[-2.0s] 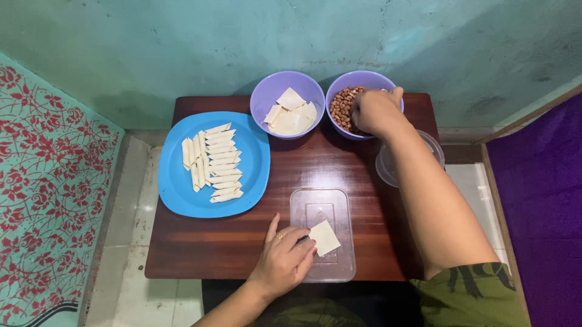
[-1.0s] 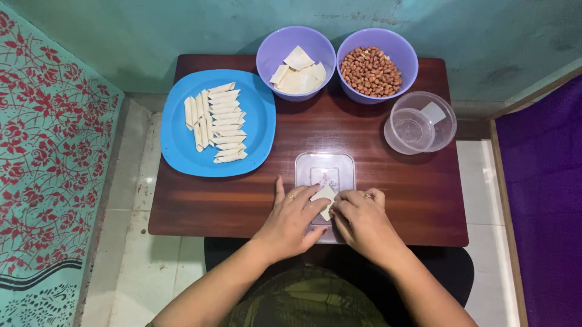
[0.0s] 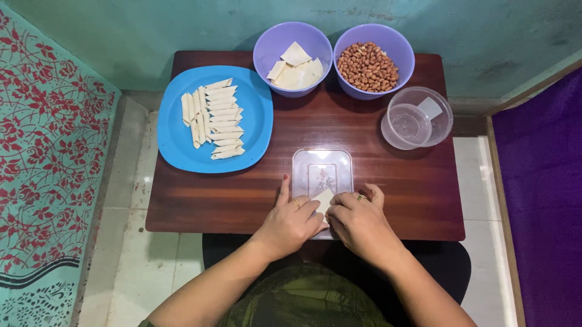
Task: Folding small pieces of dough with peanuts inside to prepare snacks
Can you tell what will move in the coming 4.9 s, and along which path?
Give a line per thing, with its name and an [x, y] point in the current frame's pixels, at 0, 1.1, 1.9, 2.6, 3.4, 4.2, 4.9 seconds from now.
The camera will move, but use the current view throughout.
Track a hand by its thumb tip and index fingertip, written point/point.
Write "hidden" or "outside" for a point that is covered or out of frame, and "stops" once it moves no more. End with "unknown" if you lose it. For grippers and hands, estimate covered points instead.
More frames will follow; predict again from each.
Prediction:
left hand: [329, 222]/[319, 215] [327, 226]/[324, 220] [324, 223]/[320, 219] [323, 218]/[324, 216] [324, 217]/[336, 208] [324, 213]/[342, 201] [325, 218]/[320, 215]

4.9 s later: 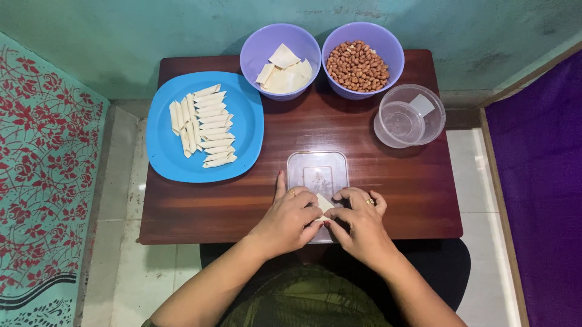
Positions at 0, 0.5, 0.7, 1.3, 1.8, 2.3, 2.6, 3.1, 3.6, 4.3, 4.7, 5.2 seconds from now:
left hand: [321, 222]/[316, 220] [322, 222]/[321, 219] [321, 223]/[319, 218] [320, 220]/[315, 218] [319, 218]/[316, 215] [318, 215]/[315, 212] [319, 218]/[316, 213] [319, 214]/[311, 213] [316, 218]/[321, 209] [312, 216]/[314, 218] [306, 217]/[314, 220] [317, 219]/[321, 213]
right hand: [328, 223]/[327, 220] [332, 227]/[330, 222] [343, 223]/[331, 216] [333, 226]/[329, 221] [330, 222]/[328, 216] [325, 220]/[326, 213] [327, 220]/[328, 215] [330, 222]/[324, 211] [339, 217]/[325, 208] [425, 133]/[411, 127] [408, 111]/[407, 125] [349, 226]/[328, 211]

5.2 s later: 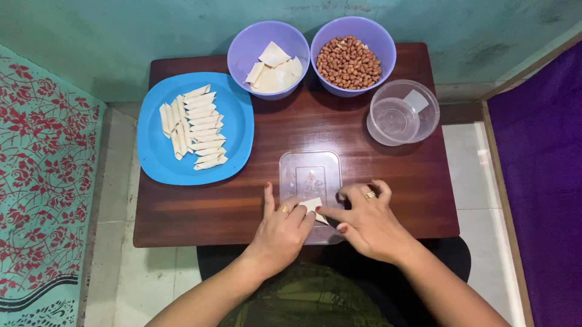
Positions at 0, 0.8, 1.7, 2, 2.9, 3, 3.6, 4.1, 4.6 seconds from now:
left hand: [306, 220]/[311, 214] [304, 225]/[312, 214] [316, 235]/[313, 216] [316, 235]/[315, 212] [316, 233]/[312, 216] [315, 234]/[312, 214] [314, 233]/[312, 216] [303, 217]/[306, 215] [307, 213]/[306, 212]
right hand: [337, 227]/[319, 212] [344, 213]/[325, 194] [379, 168]/[362, 160] [336, 227]/[318, 211] [337, 230]/[322, 205] [341, 239]/[323, 212] [348, 232]/[332, 210] [324, 226]/[326, 198] [316, 216]/[321, 188]

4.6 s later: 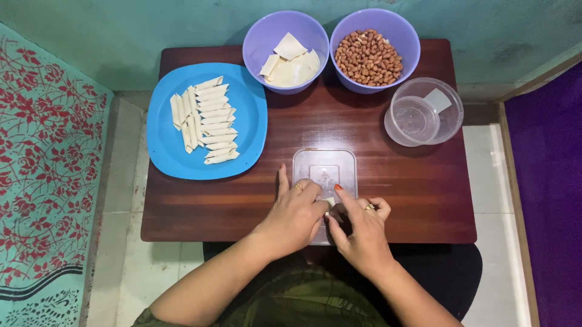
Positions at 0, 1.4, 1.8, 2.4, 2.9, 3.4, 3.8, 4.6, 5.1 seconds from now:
left hand: [320, 214]/[320, 212] [327, 210]/[328, 202] [328, 206]/[329, 198] [328, 203]/[328, 196] [326, 218]/[324, 210] [325, 212]/[323, 207] [328, 209]/[325, 202] [327, 211]/[325, 204] [325, 205]/[326, 198]
right hand: [330, 217]/[337, 189] [335, 212]/[337, 209] [337, 207]/[338, 203] [342, 209]/[341, 193] [335, 223]/[334, 215] [335, 217]/[334, 209] [336, 212]/[334, 207] [337, 213]/[336, 207] [338, 211]/[339, 202]

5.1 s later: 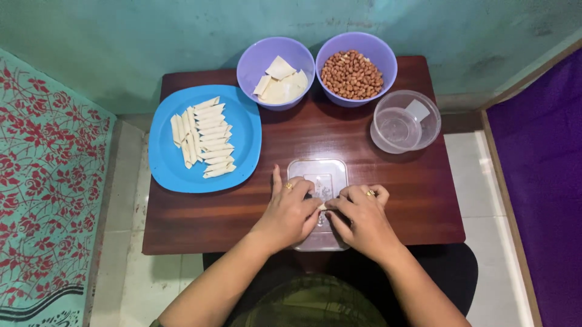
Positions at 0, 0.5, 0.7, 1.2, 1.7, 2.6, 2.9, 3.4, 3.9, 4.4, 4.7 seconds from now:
dough square rolled into a tube: [323, 207] [328, 216] [328, 220] [328, 211] [328, 208] [332, 200] [336, 225] [335, 227] [323, 227] [323, 224] [323, 240]
left hand: [318, 211]/[318, 204] [322, 221]/[319, 214] [323, 222]/[320, 218] [324, 214]/[321, 211] [323, 212]/[323, 207] [329, 205]/[326, 199] [332, 223]/[329, 235] [329, 230]/[334, 229] [319, 227]/[319, 224] [319, 225]/[323, 225] [323, 244]/[326, 242]
right hand: [331, 215]/[331, 207] [343, 214]/[339, 203] [339, 229]/[338, 220] [333, 221]/[334, 215] [336, 215]/[335, 210] [346, 216]/[347, 193] [329, 233]/[329, 220] [328, 249]/[331, 216] [329, 230]/[332, 198] [326, 229]/[330, 197] [326, 246]/[327, 208]

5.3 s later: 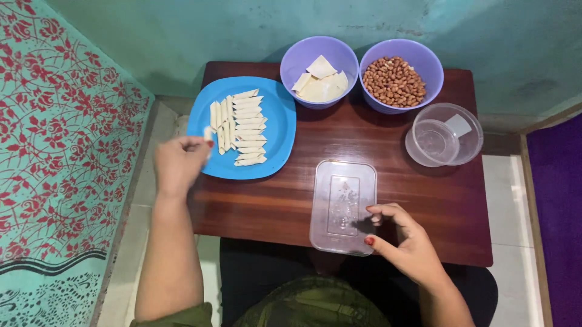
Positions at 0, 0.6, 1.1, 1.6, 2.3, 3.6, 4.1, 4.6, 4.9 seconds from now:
dough square rolled into a tube: [208, 135] [213, 140] stops
flat dough square: [321, 67] [321, 67] [321, 67] [321, 67] [326, 69] [346, 213] stops
left hand: [207, 148]/[208, 143] [211, 136]/[206, 156] [207, 139]/[202, 156] [197, 137]/[201, 154] [306, 75]/[312, 77] [336, 203]/[341, 196] [335, 212]/[340, 195] [344, 217]/[349, 217] [335, 216]/[345, 221]
right hand: [366, 238]/[369, 212] [376, 239]/[380, 213] [375, 238]/[378, 212] [375, 231]/[379, 210] [397, 216]/[399, 206] [372, 224]/[376, 211] [369, 224]/[373, 210] [362, 222]/[353, 214] [362, 224]/[350, 217]

